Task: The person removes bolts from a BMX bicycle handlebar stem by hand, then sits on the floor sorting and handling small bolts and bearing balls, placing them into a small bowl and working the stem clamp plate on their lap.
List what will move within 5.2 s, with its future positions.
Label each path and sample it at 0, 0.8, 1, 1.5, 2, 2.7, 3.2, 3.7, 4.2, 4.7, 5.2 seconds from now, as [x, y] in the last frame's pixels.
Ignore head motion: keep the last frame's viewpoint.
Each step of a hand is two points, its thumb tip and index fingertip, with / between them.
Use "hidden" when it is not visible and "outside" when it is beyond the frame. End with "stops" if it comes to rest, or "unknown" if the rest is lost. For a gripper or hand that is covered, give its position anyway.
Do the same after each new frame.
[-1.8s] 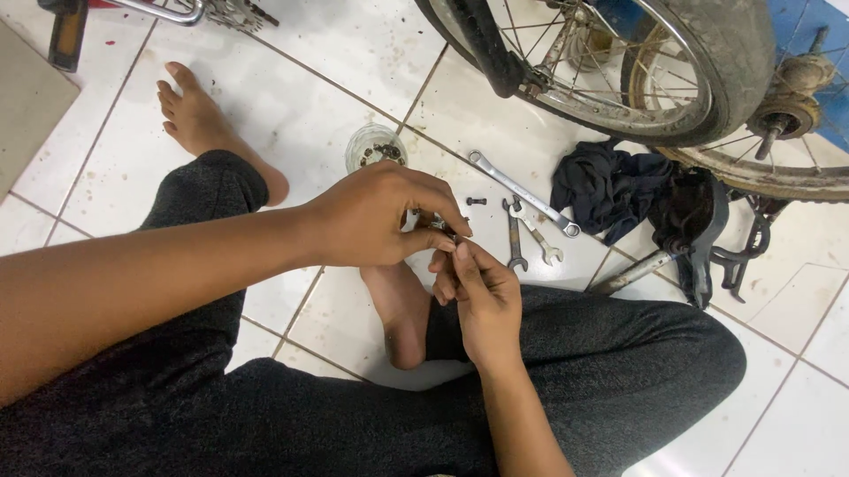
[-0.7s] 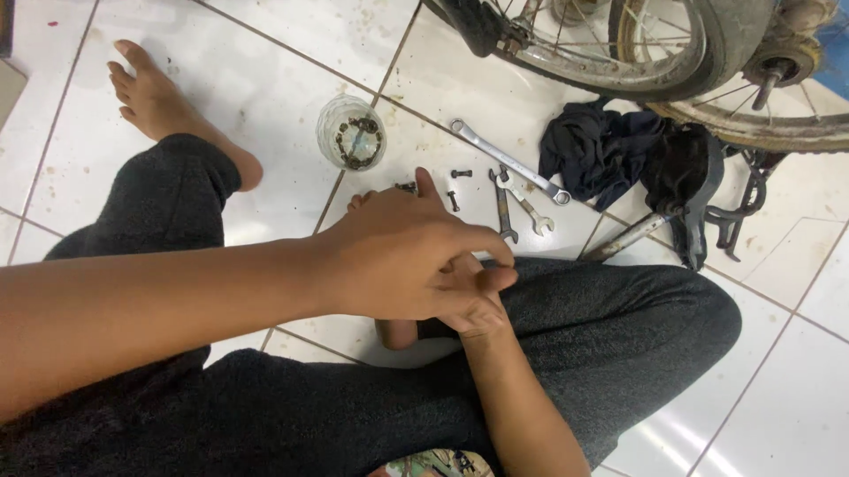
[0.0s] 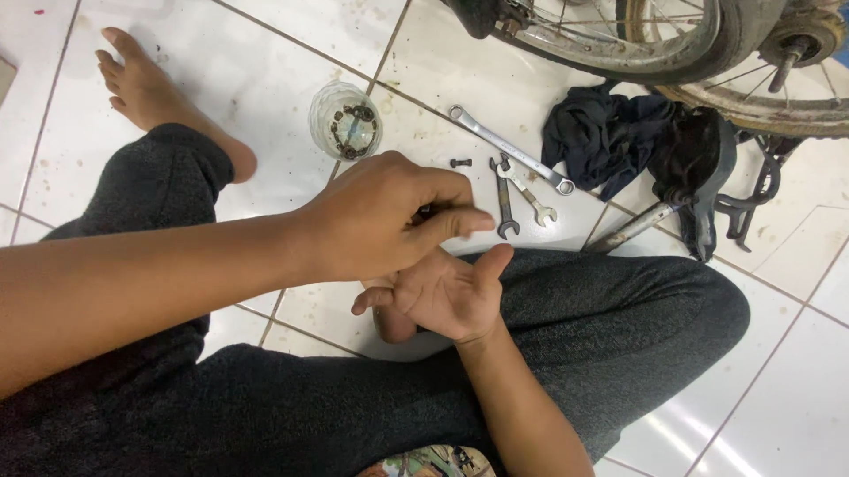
left hand: [485, 224]/[448, 234] [462, 238]/[452, 248] [454, 209]/[460, 204] [472, 286]/[515, 249] [465, 168]/[418, 187] [450, 264]/[456, 260] [458, 268]/[464, 233] [456, 260]/[455, 257] [397, 168]/[449, 167] [405, 129]/[442, 129] [410, 123]/[432, 127]
right hand: [511, 254]/[384, 233] [490, 252]/[407, 236] [487, 252]/[362, 246] [496, 260]/[359, 256] [458, 252]/[339, 236] [452, 252]/[372, 259] [466, 240]/[364, 241] [466, 245]/[373, 273] [439, 205]/[404, 178] [389, 192]/[416, 162] [391, 166]/[402, 151]

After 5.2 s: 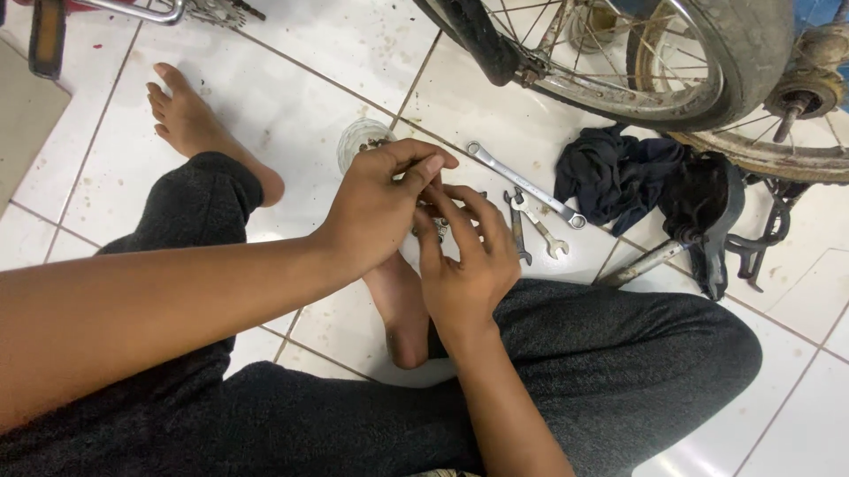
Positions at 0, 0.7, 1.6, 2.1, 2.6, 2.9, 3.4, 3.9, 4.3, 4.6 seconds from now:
dark steel bolt: hidden [467, 201] [445, 219] [443, 213] [461, 225] [467, 231] [459, 219] [479, 211] [470, 238] [472, 235]
left hand: [438, 162]/[457, 166] [454, 174]/[448, 168] [456, 239]/[449, 215] [449, 222]/[451, 213] [462, 234]/[473, 214] [472, 239]/[475, 234] [451, 199]/[475, 197] [436, 222]/[472, 155] [391, 225]/[397, 218] [389, 225]/[399, 222]
right hand: [419, 201]/[431, 189] [475, 219]/[473, 204] [455, 235]/[454, 218] [451, 231]/[439, 208] [458, 236]/[447, 211] [464, 244]/[452, 230] [471, 234]/[441, 220] [485, 229]/[476, 222] [476, 246]/[480, 243] [474, 244]/[483, 235]

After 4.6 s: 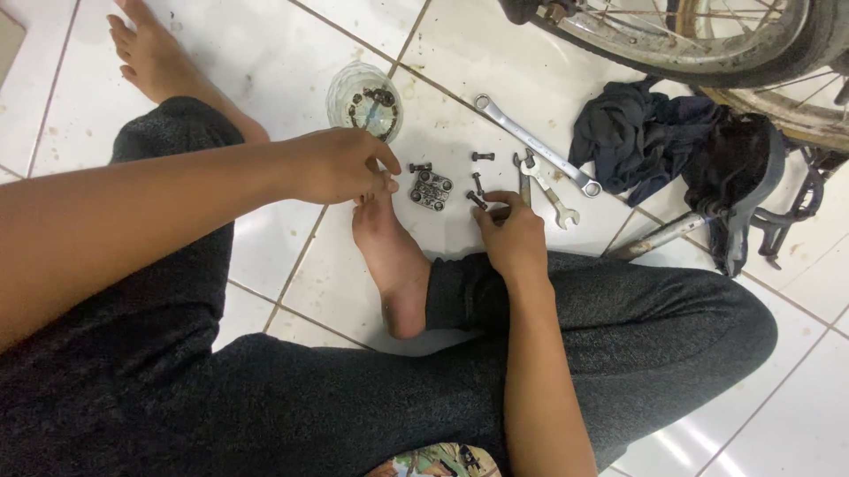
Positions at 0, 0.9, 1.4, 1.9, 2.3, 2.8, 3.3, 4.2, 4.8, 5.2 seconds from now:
dark steel bolt: [478, 183] [486, 159] [495, 207] [455, 186] [455, 183] [455, 181] [455, 194] [470, 178] hidden hidden
left hand: [385, 187]/[397, 184] [407, 169]/[414, 164] [467, 206]/[483, 198] [454, 163]/[469, 160] [440, 166]/[460, 166] [446, 166]/[452, 187] [443, 183]/[456, 187] [474, 190]/[491, 171] [482, 175]/[417, 189] [401, 226]/[409, 207]
right hand: [479, 210]/[489, 200] [489, 163]/[490, 164] [482, 194]/[482, 195] [456, 205]/[457, 180] [473, 193]/[460, 172] [455, 187]/[459, 175] [450, 196]/[460, 187] [485, 196]/[472, 182] [477, 196]/[481, 165] [414, 232]/[400, 227]

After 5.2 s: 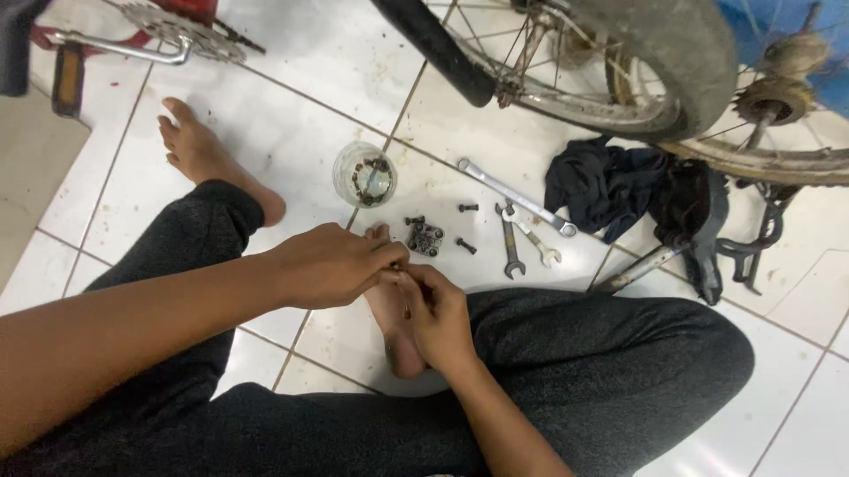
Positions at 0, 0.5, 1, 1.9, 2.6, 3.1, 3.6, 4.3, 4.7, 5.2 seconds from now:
silver stem clamp plate: [424, 238] [424, 238] [426, 238] [420, 244] [416, 259] [415, 264] [412, 256] [408, 253] [416, 255] [416, 254]
dark steel bolt: hidden hidden [395, 241] [411, 227] hidden hidden [430, 252] [428, 241] [433, 241] [435, 240]
left hand: [393, 271]/[401, 255] [395, 242]/[383, 249] [387, 246]/[387, 239] [403, 228]/[407, 222] [418, 246]/[419, 241] [418, 251]/[412, 256] [423, 249]/[420, 232] [426, 243]/[430, 237] [428, 235]/[433, 234] [434, 238]/[437, 236]
right hand: [407, 276]/[395, 272] [419, 255]/[412, 244] [415, 251]/[451, 216] [411, 259]/[435, 224] [404, 276]/[431, 237] [407, 277]/[433, 240] [402, 277]/[430, 235] [445, 247]/[434, 225] [448, 247]/[446, 239] [450, 245]/[447, 238]

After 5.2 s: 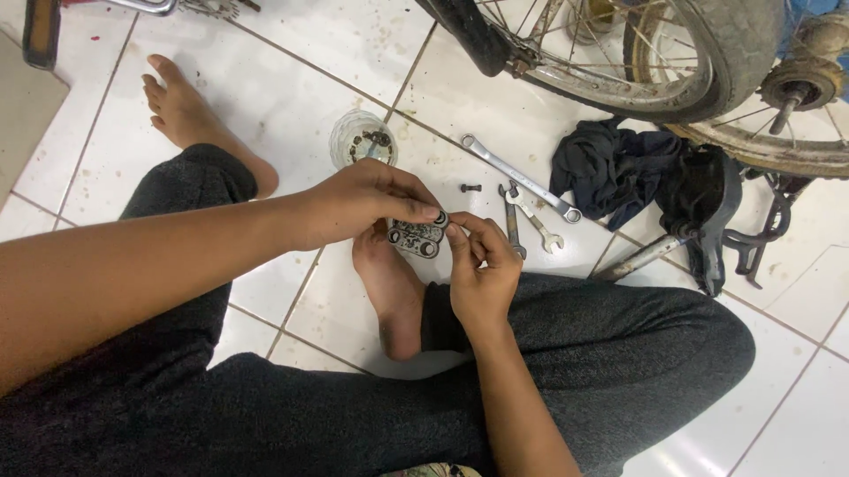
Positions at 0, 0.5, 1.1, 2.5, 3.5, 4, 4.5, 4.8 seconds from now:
silver stem clamp plate: [418, 233] [427, 236] [416, 239] [413, 234] [402, 224] [405, 229] [398, 229] [382, 227]
dark steel bolt: [439, 219] [448, 223] hidden [435, 223] [426, 211] [425, 218] [416, 222] [400, 220]
left hand: [439, 215]/[441, 214] [435, 213]/[442, 211] [435, 227]/[437, 221] [430, 218]/[437, 212] [424, 205]/[430, 201] [414, 209]/[426, 210] [404, 227]/[413, 214] [386, 226]/[395, 213]
right hand: [454, 224]/[451, 218] [454, 225]/[444, 222] [449, 227]/[432, 220] [443, 230]/[434, 217] [457, 212]/[429, 204] [437, 219]/[424, 205] [486, 222]/[482, 214] [457, 215]/[458, 202]

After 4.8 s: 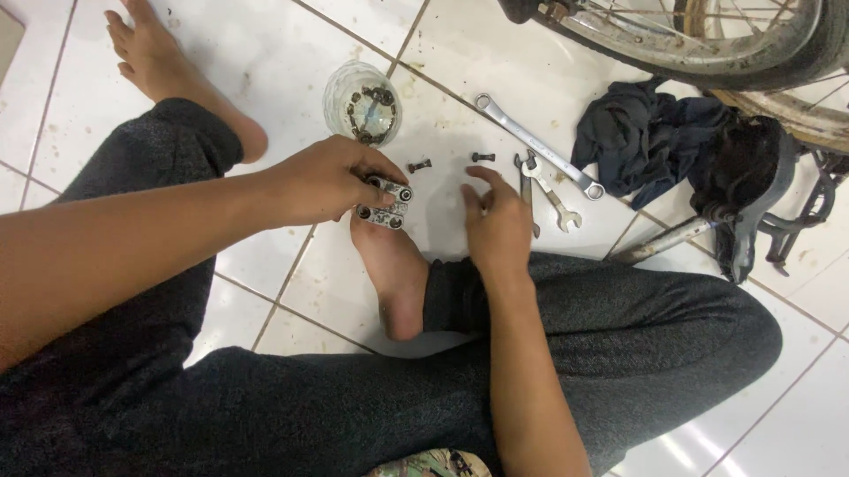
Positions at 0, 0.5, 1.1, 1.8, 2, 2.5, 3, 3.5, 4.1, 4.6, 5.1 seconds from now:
dark steel bolt: [405, 195] [392, 194] [415, 194] [416, 190] [416, 190] [418, 186] [382, 170] [413, 180] [397, 200] [397, 200] [417, 186]
dark steel bolt with nut: [419, 166] [415, 170] [464, 194] [460, 188] [454, 191] [466, 183] [452, 186] [467, 171] [450, 181] stops
dark steel bolt with nut: [483, 156] [483, 156] [483, 156] [483, 156] [483, 156] [483, 156] [483, 156] [483, 156] [483, 156] [483, 163] [463, 178]
left hand: [388, 203]/[399, 186] [381, 198]/[390, 185] [402, 198]/[416, 183] [409, 192]/[422, 181] [410, 191]/[420, 177] [410, 186]/[423, 176] [438, 201]/[427, 178] [410, 161]/[409, 172] [397, 200]/[395, 192] [396, 200]/[396, 193] [416, 184]/[418, 177]
right hand: [468, 189]/[469, 174] [414, 175]/[418, 170] [458, 187]/[467, 181] [470, 184]/[447, 191] [463, 190]/[439, 186] [475, 189]/[460, 185] [459, 185]/[446, 206] [463, 173]/[469, 175] [481, 185]/[483, 182] [480, 173]/[482, 164] [456, 181]/[458, 169]

